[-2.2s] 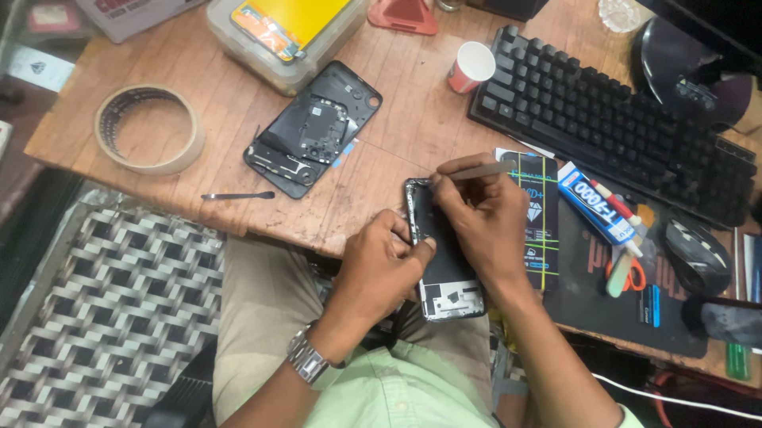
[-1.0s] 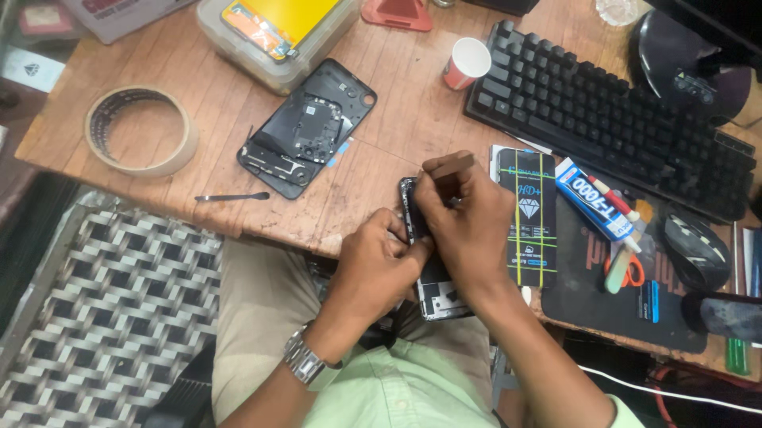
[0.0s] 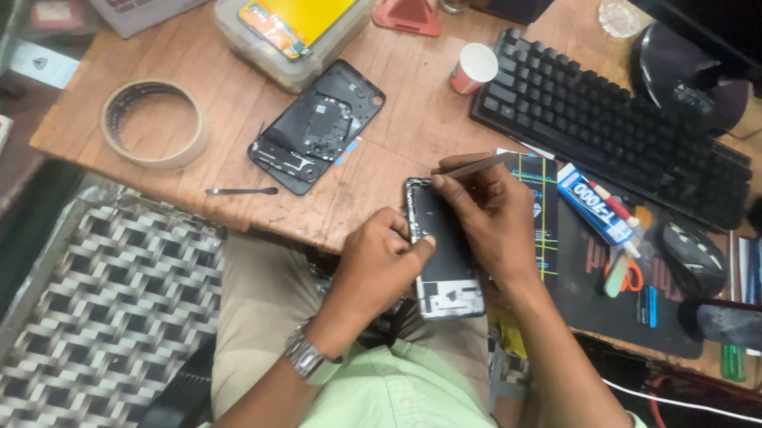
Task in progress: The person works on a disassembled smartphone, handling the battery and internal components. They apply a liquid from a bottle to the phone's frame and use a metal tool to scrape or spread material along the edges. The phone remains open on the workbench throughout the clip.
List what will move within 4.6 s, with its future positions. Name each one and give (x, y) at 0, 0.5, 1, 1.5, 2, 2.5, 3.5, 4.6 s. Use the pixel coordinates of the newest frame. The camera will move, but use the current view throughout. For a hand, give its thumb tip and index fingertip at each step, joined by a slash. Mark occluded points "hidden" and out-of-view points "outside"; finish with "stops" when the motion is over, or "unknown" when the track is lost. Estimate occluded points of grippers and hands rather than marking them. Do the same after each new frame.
open smartphone frame: (443, 250) (415, 250) (412, 249) (409, 249) (408, 250) (402, 252) (400, 253) (391, 251)
metal tweezers: (470, 168) (494, 184) (480, 183) (470, 180) (470, 179) (453, 190) (459, 180) (464, 171)
left hand: (431, 240)/(410, 239) (399, 228)/(386, 211) (397, 226)/(388, 216) (397, 226)/(388, 218) (399, 225)/(389, 217) (392, 228)/(384, 220) (391, 228)/(384, 218) (382, 221)/(383, 209)
right hand: (440, 180)/(444, 169) (461, 186)/(465, 183) (447, 186)/(448, 181) (438, 180)/(442, 176) (435, 178)/(441, 174) (422, 193)/(427, 187) (422, 189)/(426, 181) (438, 183)/(440, 175)

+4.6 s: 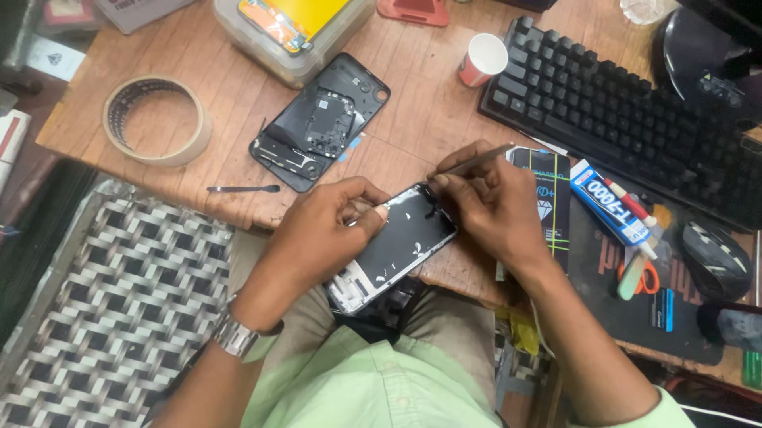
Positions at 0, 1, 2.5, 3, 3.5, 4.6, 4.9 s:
metal tweezers: (470, 164) (450, 171) (471, 184) (464, 184) (463, 169) (432, 165) (433, 170)
right hand: (443, 176)/(444, 168) (423, 191)/(429, 180) (431, 185)/(438, 181) (432, 191)/(437, 184) (433, 183)/(437, 172) (416, 187)/(420, 173) (411, 192)/(414, 180)

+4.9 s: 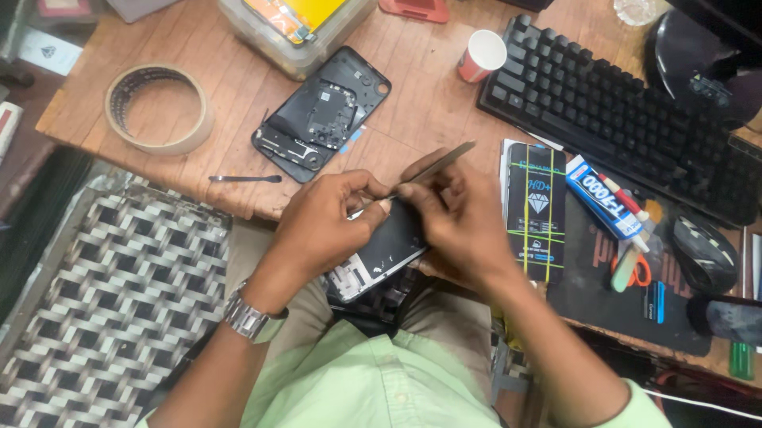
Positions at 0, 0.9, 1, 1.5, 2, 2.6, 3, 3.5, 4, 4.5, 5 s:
open smartphone frame: (383, 244) (408, 237) (408, 236) (404, 242) (406, 242) (406, 240) (407, 238) (406, 238) (407, 237) (426, 200) (446, 189)
metal tweezers: (433, 168) (476, 169) (475, 170) (456, 178) (459, 182) (470, 174) (475, 174) (470, 176) (479, 184) (560, 253) (594, 333)
left hand: (384, 209)/(382, 198) (421, 218)/(414, 198) (421, 218)/(415, 197) (417, 219)/(411, 198) (422, 220)/(414, 198) (413, 222)/(403, 202) (415, 221)/(405, 200) (415, 219)/(407, 197) (416, 216)/(405, 195) (426, 191)/(416, 161) (441, 183)/(425, 158)
right hand: (411, 189)/(415, 177) (442, 182)/(447, 171) (436, 184)/(441, 173) (428, 193)/(431, 184) (424, 193)/(431, 184) (429, 185)/(436, 176) (435, 184)/(441, 175) (431, 185)/(436, 176) (435, 193)/(440, 182) (515, 250)/(524, 233) (561, 325)/(573, 311)

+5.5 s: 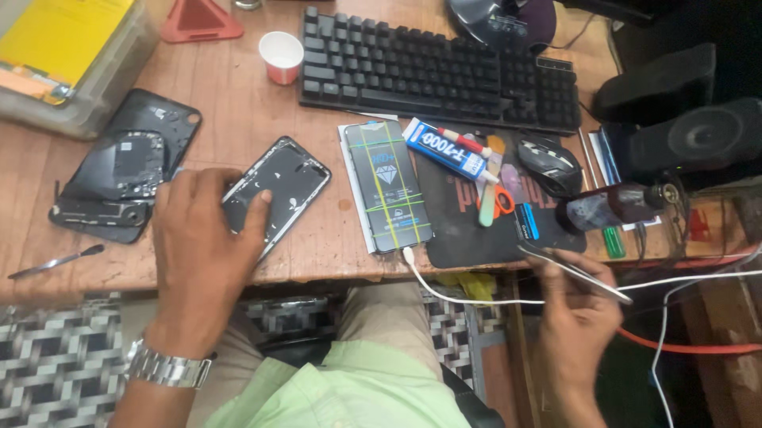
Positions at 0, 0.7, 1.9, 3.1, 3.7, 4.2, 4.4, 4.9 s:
open smartphone frame: (268, 197) (255, 206) stops
metal tweezers: (574, 273) (403, 307) (342, 303) (394, 298) (419, 290) (413, 290) (422, 298) (427, 312)
flat blade tool with blue and black grip: (523, 207) (523, 207) (521, 210) (456, 297) (503, 281) (484, 292) (499, 276) (500, 281)
left hand: (264, 199)/(239, 178) (374, 276)/(405, 292) (354, 282)/(359, 270) (415, 298)/(419, 287) (439, 295)/(445, 284) (436, 294)/(435, 283) (441, 308)/(446, 295) (444, 289)/(448, 283)
right hand: (548, 261)/(559, 252) (384, 289)/(399, 280) (519, 226)/(544, 225) (460, 305)/(460, 290) (498, 283)/(496, 269) (481, 289)/(484, 272) (491, 273)/(495, 260) (495, 275)/(500, 262)

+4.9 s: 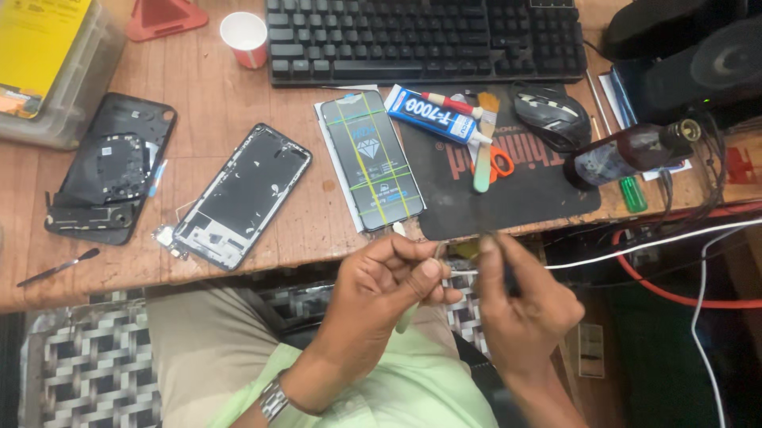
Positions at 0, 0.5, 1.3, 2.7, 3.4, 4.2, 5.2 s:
metal tweezers: (417, 291) (432, 274) (423, 301) (435, 285) (429, 270) (404, 256) (336, 233)
flat blade tool with blue and black grip: (498, 252) (465, 256) (484, 278) (490, 261) (533, 176) (527, 172) (527, 172)
dark brown bottle: (626, 156) (626, 156) (626, 156) (626, 156) (626, 156) (678, 169) (645, 158)
left hand: (432, 266)/(438, 259) (441, 271)/(438, 267) (439, 262)/(448, 257) (448, 258)/(457, 267) (438, 257)/(445, 247) (412, 238)/(420, 225) (341, 218)/(338, 194)
right hand: (489, 246)/(495, 232) (463, 248)/(473, 240) (473, 257)/(479, 234) (487, 248)/(483, 225) (530, 171)/(545, 158) (677, 154)/(731, 174) (597, 174)/(653, 153)

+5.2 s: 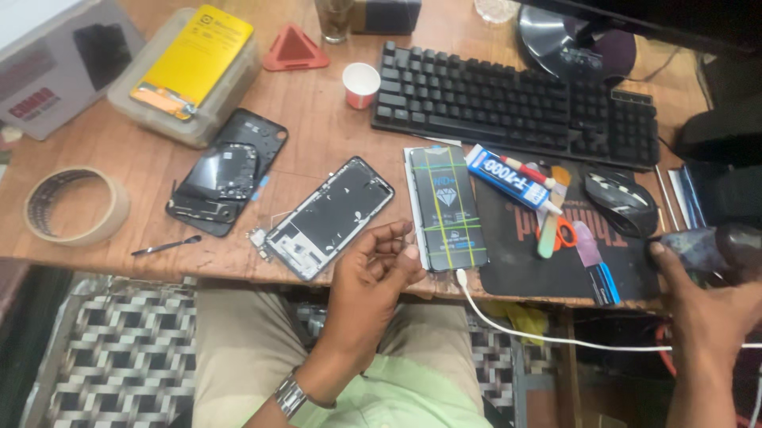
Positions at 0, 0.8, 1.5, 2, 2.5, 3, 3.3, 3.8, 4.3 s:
metal tweezers: (405, 264) (436, 279) (488, 279) (569, 259) (606, 269) (599, 263) stops
left hand: (414, 252)/(411, 230) (430, 256)/(430, 244) (438, 271)/(456, 261) (383, 180)/(385, 165) (431, 145)/(442, 143) (414, 145)/(442, 144) (415, 147)/(443, 143) (404, 140)/(410, 138) (430, 138)/(420, 139)
right hand: (656, 258)/(718, 249) (432, 306)/(438, 291) (482, 285)/(488, 267) (560, 261)/(566, 245) (595, 267)/(603, 255) (587, 261)/(592, 250) stops

